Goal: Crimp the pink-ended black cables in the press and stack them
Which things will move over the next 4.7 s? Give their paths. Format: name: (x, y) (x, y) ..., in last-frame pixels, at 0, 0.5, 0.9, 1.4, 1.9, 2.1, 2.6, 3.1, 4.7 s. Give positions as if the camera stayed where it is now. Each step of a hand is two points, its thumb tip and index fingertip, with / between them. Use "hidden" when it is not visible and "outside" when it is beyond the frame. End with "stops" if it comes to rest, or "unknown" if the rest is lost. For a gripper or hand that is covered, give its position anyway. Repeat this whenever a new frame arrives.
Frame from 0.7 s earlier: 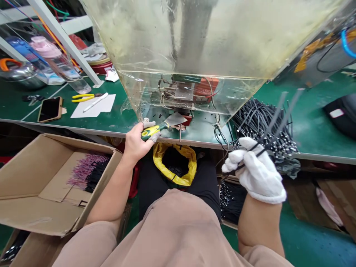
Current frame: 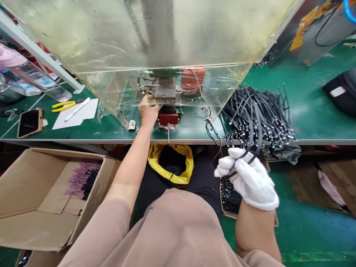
scraper with yellow-green handle: (142, 134) (141, 135) (145, 121) (144, 137) (126, 142) (128, 143) (127, 144) (133, 131) (142, 125)
pair of black cables: (251, 148) (250, 126) (241, 132) (219, 124) (168, 142) (165, 136) (165, 130) stops
left hand: (157, 107)/(155, 101) (137, 143)/(129, 135) (144, 125)/(137, 122) (139, 143)/(134, 136) (121, 150)/(113, 142) (121, 150)/(114, 144) (120, 151)/(113, 145) (128, 140)/(124, 136) (168, 141)/(171, 146)
right hand: (238, 162)/(233, 152) (214, 166)/(208, 154) (207, 167)/(201, 156) (189, 164)/(183, 154) (163, 148)/(163, 147) (157, 125)/(158, 126) (158, 118)/(156, 117) (160, 120)/(157, 121) (239, 114)/(254, 105)

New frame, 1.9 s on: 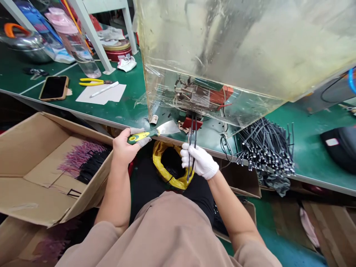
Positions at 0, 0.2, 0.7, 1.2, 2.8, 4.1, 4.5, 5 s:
scraper with yellow-green handle: (152, 133) (153, 134) (150, 135) (156, 125) (164, 121) stops
pair of black cables: (192, 145) (191, 138) (191, 132) (189, 133) (191, 130) hidden (101, 161) (135, 151)
pair of black cables: hidden hidden hidden hidden (306, 129) (193, 144) (192, 139) (194, 137)
left hand: (149, 139)/(143, 130) (148, 140)/(142, 132) (146, 140)/(139, 132) (153, 132)/(149, 127) (190, 143)/(193, 148) unknown
right hand: (189, 148)/(185, 147) (188, 126)/(187, 127) (187, 119)/(186, 119) (189, 122)/(186, 122) (278, 138)/(290, 135) (190, 147)/(187, 145) (189, 129)/(188, 128) (190, 123)/(189, 121)

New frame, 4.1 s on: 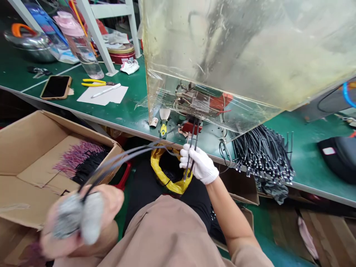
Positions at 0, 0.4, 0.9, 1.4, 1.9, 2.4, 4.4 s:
pair of black cables: hidden (99, 162) (135, 154) (143, 154) (175, 173) (183, 178) (182, 143)
pair of black cables: (192, 148) (191, 143) (194, 141) (194, 141) (191, 137) (191, 137) (190, 131)
right hand: (189, 151)/(186, 149) (189, 133)/(188, 132) (190, 128)/(189, 125) (193, 129)/(189, 125) (179, 159)/(175, 160) (189, 155)/(189, 155) (197, 138)/(188, 141)

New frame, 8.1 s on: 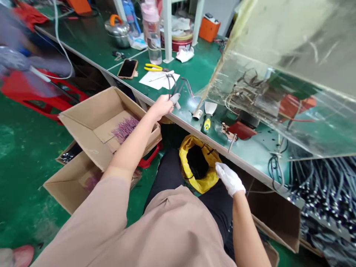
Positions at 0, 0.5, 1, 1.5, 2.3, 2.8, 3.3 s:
pair of black cables: (171, 84) (174, 96) stops
pair of black cables: (184, 83) (168, 91) (204, 161) (207, 164) (226, 157) (242, 147) (242, 151)
left hand: (178, 95)/(176, 108) (173, 101)/(169, 101) (196, 169)/(188, 184) (211, 178)/(207, 178) (218, 182)/(212, 185) (233, 178)/(219, 175) (243, 185)/(229, 180)
right hand: (216, 167)/(215, 164) (219, 172)/(217, 168) (216, 175)/(197, 155) (208, 156)/(206, 155) (229, 150)/(224, 149) (231, 147)/(225, 149) unknown

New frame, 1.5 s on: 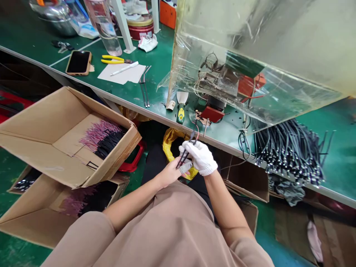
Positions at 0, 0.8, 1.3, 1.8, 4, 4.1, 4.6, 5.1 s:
pair of black cables: (186, 152) (202, 142) (214, 129) (214, 133) (217, 125) (218, 125) (214, 124) (213, 136)
left hand: (191, 164)/(189, 165) (199, 166)/(194, 170) (210, 159)/(200, 159) (218, 163)/(208, 162) (215, 139)/(218, 139) (215, 139)/(218, 139) (211, 138)/(213, 139) (212, 151)/(206, 158)
right hand: (185, 145)/(185, 144) (202, 135)/(199, 135) (204, 132)/(200, 134) unknown

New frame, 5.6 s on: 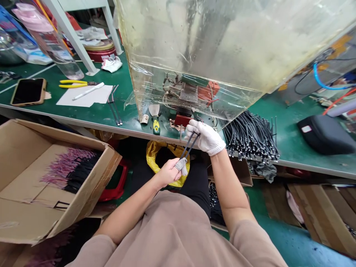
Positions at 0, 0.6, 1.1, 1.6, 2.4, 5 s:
pair of black cables: (190, 145) (196, 158) (183, 169) (183, 160) (184, 162) (173, 141)
left hand: (187, 162)/(182, 172) (187, 177)/(186, 184) (173, 193)/(167, 206) (177, 182)/(171, 188) (178, 185)/(174, 191) (157, 159)/(157, 156)
right hand: (195, 122)/(193, 124) (219, 119)/(209, 128) (238, 127)/(233, 132) (190, 152)/(187, 153) (192, 147)/(192, 148) (158, 117)/(159, 129)

